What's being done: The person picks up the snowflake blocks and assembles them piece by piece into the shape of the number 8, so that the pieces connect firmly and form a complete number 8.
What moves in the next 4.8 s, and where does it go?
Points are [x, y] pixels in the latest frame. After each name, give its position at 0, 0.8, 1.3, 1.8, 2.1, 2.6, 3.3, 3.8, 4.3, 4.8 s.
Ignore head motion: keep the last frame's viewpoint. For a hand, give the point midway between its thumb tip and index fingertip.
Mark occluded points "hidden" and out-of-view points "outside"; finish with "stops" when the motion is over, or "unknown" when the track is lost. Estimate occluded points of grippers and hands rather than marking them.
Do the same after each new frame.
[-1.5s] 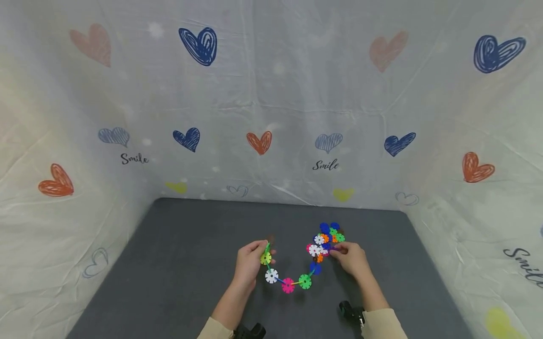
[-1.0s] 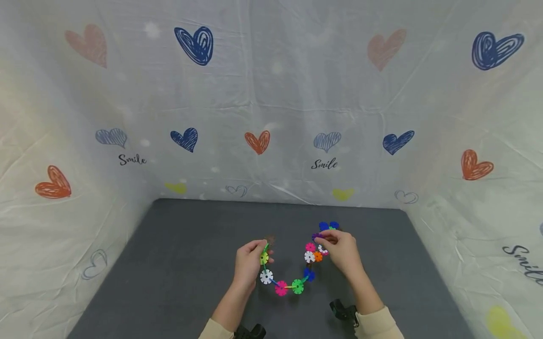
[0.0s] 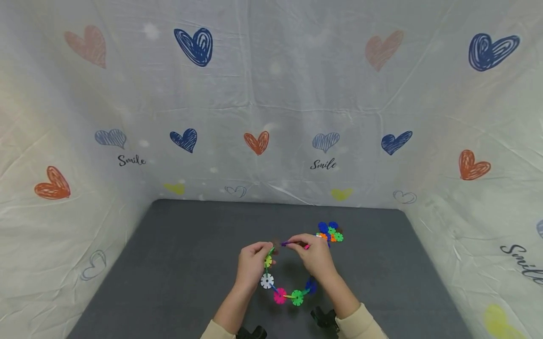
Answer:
orange snowflake block: [318, 257] [318, 257] [318, 257] [319, 256] [321, 253] [318, 237] [289, 240] [288, 244] [290, 246] [290, 248]
right hand: [285, 245] [284, 247] [320, 235] [315, 258] [316, 261] [316, 236] [287, 236] [285, 240] stops

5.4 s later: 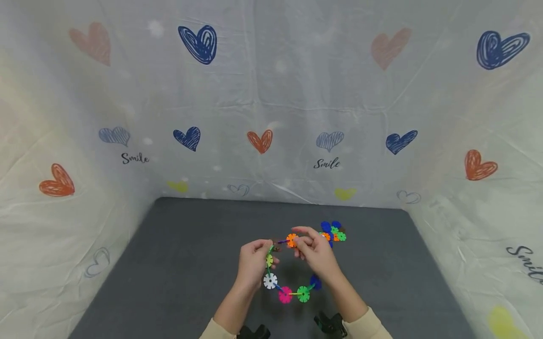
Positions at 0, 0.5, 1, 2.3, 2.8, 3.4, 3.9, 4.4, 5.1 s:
orange snowflake block: [292, 241] [294, 240] [288, 251] [271, 243] [274, 243] [275, 246] [277, 248] stops
blue snowflake block: hidden hidden hidden hidden [328, 236] [294, 243] [287, 247] stops
left hand: [272, 243] [276, 243] [284, 250] [266, 245] [268, 244] [268, 246] [270, 247] [273, 250] [275, 253]
right hand: [291, 236] [293, 239] [287, 244] [330, 248] [326, 240] [295, 244] [284, 250] [284, 253] [299, 241]

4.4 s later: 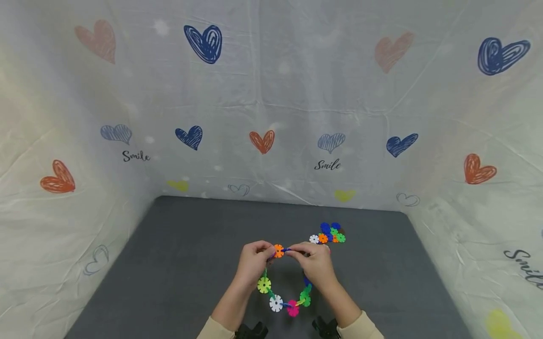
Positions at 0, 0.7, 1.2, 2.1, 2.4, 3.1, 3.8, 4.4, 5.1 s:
multicolored snowflake block assembly: [286, 281] [293, 280] [287, 271] [287, 274] [287, 273] [286, 273] [287, 269] [289, 260] [291, 264]
blue snowflake block: [288, 250] [286, 249] [276, 243] [280, 244] [279, 243] [282, 248] [283, 247] [285, 243] [289, 246]
right hand: [285, 253] [300, 241] [312, 247] [311, 249] [300, 248] [290, 245] [292, 245] stops

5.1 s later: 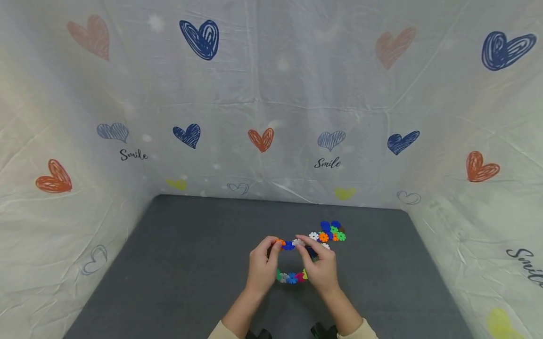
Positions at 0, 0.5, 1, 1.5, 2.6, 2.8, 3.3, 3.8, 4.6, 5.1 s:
multicolored snowflake block assembly: [291, 264] [290, 269] [287, 270] [292, 275] [282, 261] [282, 261] [280, 260] [280, 259] [280, 257] [283, 255]
orange snowflake block: [281, 243] [281, 246] [278, 248] [280, 250] [268, 244] stops
blue snowflake block: [288, 246] [287, 247] [286, 248] hidden [275, 241] stops
white snowflake block: [326, 247] [326, 247] [326, 247] [326, 247] [326, 247] [326, 247] [326, 247] [326, 247] [334, 251] [310, 257]
left hand: [280, 245] [278, 246] [270, 243] [276, 252] [268, 255] [270, 258] [273, 254] [293, 279] [287, 275] [293, 270]
right hand: [295, 243] [291, 243] [286, 245] [280, 250] [295, 263] [292, 265] [302, 254] [324, 250] [334, 253] [309, 260]

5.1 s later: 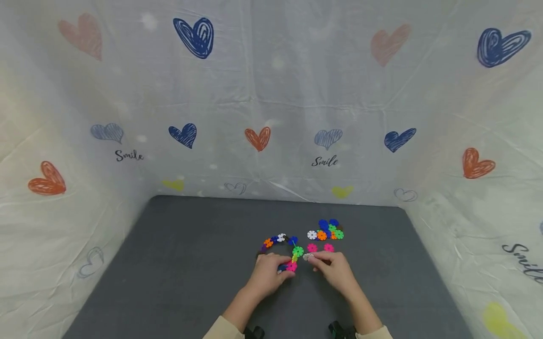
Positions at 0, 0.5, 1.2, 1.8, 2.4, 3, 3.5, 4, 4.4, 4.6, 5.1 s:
multicolored snowflake block assembly: [281, 254] [280, 257] [282, 258] [265, 255] [260, 254] [258, 258] [264, 252] [269, 248] [268, 247] [270, 248] [259, 254]
purple snowflake block: hidden hidden hidden hidden hidden hidden [249, 248] [256, 241] [256, 239] [257, 240] [242, 247]
orange snowflake block: [268, 243] [267, 246] [270, 248] [251, 248] [244, 244] [240, 253] [252, 241] [262, 235] [262, 233] [264, 234] [246, 240]
blue snowflake block: [274, 239] [273, 242] [276, 244] [257, 244] [250, 239] [245, 246] [258, 237] [268, 232] [267, 230] [270, 231] [252, 237]
white snowflake block: [308, 256] [300, 261] [301, 262] [287, 257] [282, 257] [281, 255] [283, 255] [284, 258] [284, 257] [285, 259] [278, 258]
pink snowflake block: [329, 249] [329, 249] [329, 249] [329, 249] [326, 250] [307, 252] [290, 255] [291, 258] [290, 259] [291, 261] [285, 256]
left hand: [292, 269] [292, 269] [293, 269] [280, 257] [280, 256] [280, 256] [282, 255] [284, 259] [284, 259] [284, 260] [278, 259]
right hand: [308, 259] [298, 263] [297, 264] [329, 251] [327, 252] [306, 251] [289, 252] [289, 254] [290, 255] [289, 257] [306, 246]

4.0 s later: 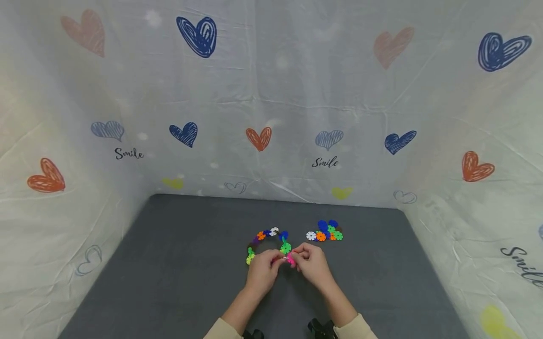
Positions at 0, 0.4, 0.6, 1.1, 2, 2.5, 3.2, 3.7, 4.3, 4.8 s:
multicolored snowflake block assembly: [268, 249] [268, 247] [270, 248] [258, 254] [258, 261] [257, 261] [256, 263] [257, 265] [249, 269] [251, 268]
purple snowflake block: [255, 241] [255, 239] [257, 240] [241, 247] hidden hidden hidden hidden hidden hidden
orange snowflake block: [261, 235] [261, 233] [264, 234] [246, 240] [239, 256] [238, 254] [237, 257] [238, 259] [230, 265] [231, 265]
blue snowflake block: [267, 233] [267, 230] [270, 231] [252, 237] [244, 250] [243, 248] [242, 251] [243, 253] [235, 259] [237, 259]
pink snowflake block: [312, 248] [312, 248] [312, 248] [311, 248] [301, 256] [295, 256] [295, 257] [296, 257] [289, 257] [290, 260]
right hand: [289, 255] [289, 255] [288, 257] [305, 247] [296, 258] [294, 257] [293, 259] [294, 260] [309, 245] [333, 235]

